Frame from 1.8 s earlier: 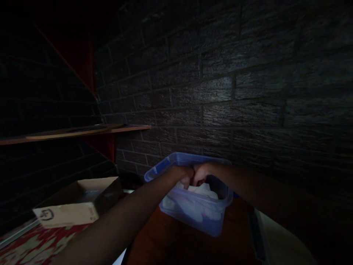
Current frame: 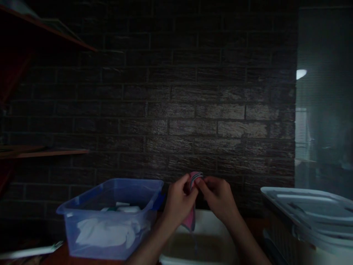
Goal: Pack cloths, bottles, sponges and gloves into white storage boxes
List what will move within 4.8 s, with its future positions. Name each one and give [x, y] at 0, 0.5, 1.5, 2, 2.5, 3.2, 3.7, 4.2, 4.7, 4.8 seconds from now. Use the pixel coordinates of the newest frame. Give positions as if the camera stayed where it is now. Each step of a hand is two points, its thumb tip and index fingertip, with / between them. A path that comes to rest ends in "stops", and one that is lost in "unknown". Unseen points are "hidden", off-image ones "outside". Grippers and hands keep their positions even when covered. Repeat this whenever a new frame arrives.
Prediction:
pink cloth with gray trim: [191, 204] [198, 224] [200, 206] [189, 196] [191, 194] [202, 195] [200, 193] [190, 194] [197, 194] [198, 200]
left hand: [197, 185]/[195, 191] [212, 215]/[197, 213] [171, 173]/[174, 167] [160, 166]/[161, 169] [161, 165]/[162, 171] [166, 169]/[169, 173] [165, 167]/[167, 171] [159, 165]/[162, 169] [162, 167]/[165, 173] [163, 167]/[166, 173]
right hand: [197, 183]/[198, 191] [206, 180]/[209, 191] [228, 172]/[232, 166] [220, 173]/[221, 173] [228, 171]/[228, 164] [238, 170]/[243, 163] [238, 168]/[242, 163] [228, 171]/[226, 167] [234, 170]/[234, 175] [235, 169]/[235, 177]

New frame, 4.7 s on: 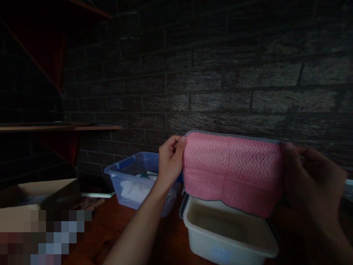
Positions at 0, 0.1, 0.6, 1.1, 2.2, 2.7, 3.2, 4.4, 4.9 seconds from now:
pink cloth with gray trim: [227, 172] [228, 177] [226, 172] [226, 173] [227, 174] [227, 178] [228, 180] [230, 179] [228, 173]
right hand: [283, 147]/[280, 154] [286, 146]/[282, 157] [289, 145]/[289, 163] [290, 143]/[283, 158] [289, 144]/[282, 156] [288, 148]/[284, 156] [289, 150]/[285, 158] [291, 146]/[289, 162] [290, 144]/[284, 159]

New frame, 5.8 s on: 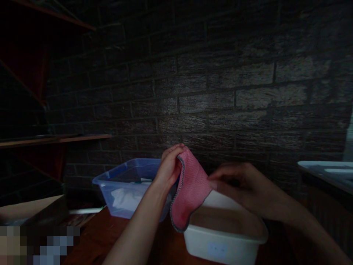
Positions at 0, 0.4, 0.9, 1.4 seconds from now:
pink cloth with gray trim: [189, 187] [210, 203] [230, 183] [214, 176]
left hand: [188, 148]/[185, 146] [217, 165]/[214, 154] [197, 162]/[199, 164] [178, 142]/[181, 148]
right hand: [213, 187]/[207, 185] [211, 172]/[211, 166] [259, 140]/[255, 153] [257, 140]/[252, 148]

